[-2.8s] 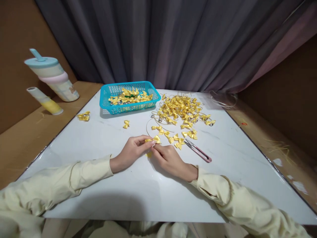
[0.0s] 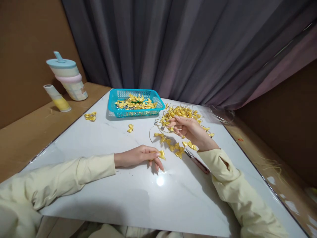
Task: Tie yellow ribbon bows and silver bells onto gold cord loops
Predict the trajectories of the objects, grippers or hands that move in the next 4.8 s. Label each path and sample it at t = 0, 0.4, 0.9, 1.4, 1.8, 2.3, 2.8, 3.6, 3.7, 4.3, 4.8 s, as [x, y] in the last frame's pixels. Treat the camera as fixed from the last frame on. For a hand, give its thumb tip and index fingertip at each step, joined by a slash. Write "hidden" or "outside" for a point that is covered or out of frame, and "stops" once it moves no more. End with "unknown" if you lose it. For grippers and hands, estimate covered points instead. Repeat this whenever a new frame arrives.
yellow ribbon bow: [159, 155] [157, 149] [155, 148] [157, 149] [159, 146] hidden hidden hidden hidden hidden hidden
left hand: [162, 154]/[162, 166] [158, 146]/[158, 156] [157, 146]/[152, 153] [159, 147]/[155, 155] [158, 148]/[157, 152] [158, 138]/[155, 140] stops
right hand: [175, 117]/[170, 121] [174, 121]/[173, 125] [174, 126]/[178, 124] [161, 147]/[164, 148] [167, 130]/[168, 131] [164, 122]/[160, 124] [160, 123]/[158, 125] [161, 124]/[156, 125] [160, 125]/[152, 123] [152, 126]/[150, 125] [150, 122]/[150, 123]

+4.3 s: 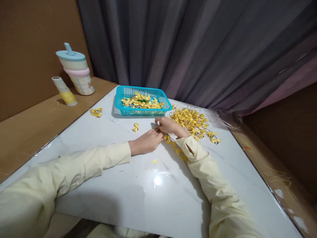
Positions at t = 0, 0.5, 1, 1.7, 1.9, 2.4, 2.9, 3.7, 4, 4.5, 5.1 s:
yellow ribbon bow: hidden hidden hidden [164, 129] [167, 130] [173, 127] [174, 129] [173, 128] [173, 127] [170, 128] [168, 135]
gold cord loop with silver bell: hidden hidden [160, 122] [177, 105] [182, 106] [202, 124] [205, 141] [191, 147] [182, 148] [175, 144] [174, 142]
left hand: [163, 140]/[161, 139] [163, 140]/[162, 140] [164, 139]/[161, 140] [163, 131]/[163, 134] [165, 131]/[168, 133] [169, 131]/[168, 135] [172, 131]/[172, 136] [172, 130]/[171, 134] [174, 128]/[172, 134] [170, 129]/[169, 134] [166, 135]/[165, 139]
right hand: [158, 126]/[155, 125] [155, 122]/[155, 123] [160, 117]/[156, 118] [178, 102]/[176, 102] [181, 103]/[180, 104] [195, 118]/[190, 122] [210, 141]/[210, 142] [196, 136]/[195, 139] [184, 135]/[178, 138] [176, 133]/[173, 133] [171, 139]/[173, 141]

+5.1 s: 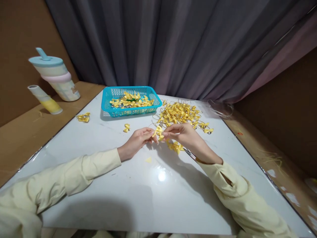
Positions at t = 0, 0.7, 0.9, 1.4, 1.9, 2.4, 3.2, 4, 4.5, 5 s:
gold cord loop with silver bell: [161, 138] [161, 138] [161, 139] [161, 138] [161, 132] [160, 128] [159, 130] [158, 131] [157, 133] hidden
right hand: [160, 135]/[163, 136] [164, 137]/[164, 140] [164, 136]/[163, 140] [164, 137]/[163, 140] [163, 133]/[162, 130] [163, 130]/[162, 124] [160, 133]/[158, 130] [158, 136]/[156, 129] [154, 132]/[160, 131] [160, 126]/[160, 126]

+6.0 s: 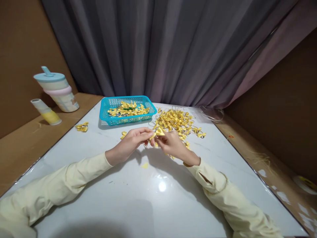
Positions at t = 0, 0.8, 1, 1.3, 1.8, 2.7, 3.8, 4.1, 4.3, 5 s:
gold cord loop with silver bell: hidden hidden hidden [156, 143] [154, 143] [156, 139] [155, 139] [153, 135] stops
left hand: [154, 133]/[155, 139] [152, 132]/[153, 134] [152, 131]/[153, 134] [152, 131]/[154, 134] [154, 135]/[156, 138] [153, 133]/[154, 136] [152, 133]/[152, 137] [151, 130]/[152, 133] [151, 130]/[152, 131] [151, 130]/[151, 130]
right hand: [158, 139]/[157, 145] [151, 136]/[150, 142] [151, 136]/[152, 143] [152, 136]/[155, 145] [154, 141]/[161, 150] [165, 140]/[159, 138] [158, 139]/[150, 146] [155, 133]/[155, 146] [155, 134]/[164, 140] [154, 135]/[159, 141]

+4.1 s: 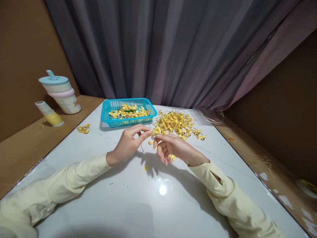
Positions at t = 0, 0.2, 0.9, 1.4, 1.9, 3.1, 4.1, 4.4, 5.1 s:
yellow ribbon bow: [156, 132] [156, 130] [156, 131] [156, 132] [156, 133] [158, 135] [157, 143] [156, 144] [157, 150]
gold cord loop with silver bell: [154, 137] [154, 135] [154, 135] [155, 137] [156, 139] [158, 140] [157, 135] [157, 134] [158, 148]
left hand: [152, 132]/[152, 135] [152, 131]/[152, 133] [151, 131]/[152, 132] [151, 132]/[153, 134] [152, 133]/[155, 134] [154, 135]/[155, 141] [158, 142]/[158, 146] [157, 138]/[162, 150] [157, 148]/[156, 158]
right hand: [156, 135]/[156, 148] [156, 135]/[164, 142] [155, 136]/[159, 143] [155, 137]/[156, 146] [154, 145]/[154, 129] [155, 144]/[156, 147] [158, 132]/[158, 136] [158, 134]/[159, 138] [168, 142]/[164, 143]

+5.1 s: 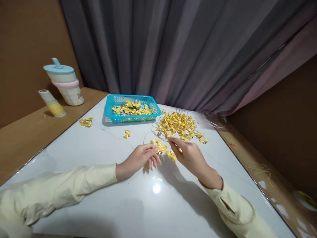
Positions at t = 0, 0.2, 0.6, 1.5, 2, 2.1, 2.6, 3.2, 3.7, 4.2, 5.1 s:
yellow ribbon bow: [160, 149] [163, 161] [160, 159] [157, 158] [158, 174] [158, 172] [154, 168] stops
gold cord loop with silver bell: [161, 148] [162, 163] [159, 161] [157, 160] [156, 176] [156, 175] [153, 171] stops
gold cord piece: [145, 138] [145, 138] [145, 138] [145, 138] [145, 138] [145, 137] hidden hidden hidden [144, 136] [144, 131]
left hand: [162, 148]/[159, 158] [163, 157]/[160, 168] [160, 157]/[158, 165] [156, 156]/[155, 163] [157, 170]/[155, 175] [156, 169]/[154, 175] [142, 145]/[148, 140] [142, 139]/[148, 139] [141, 138]/[149, 138] [143, 131]/[145, 132] [139, 129]/[140, 128]
right hand: [172, 143]/[168, 144] [172, 149]/[168, 146] [169, 146]/[164, 143] [178, 131]/[167, 127] [161, 138]/[154, 142] [160, 134]/[151, 136] [145, 134]/[145, 136] [144, 134]/[144, 134] [148, 134]/[148, 133] [155, 129]/[148, 134] [145, 130]/[147, 133]

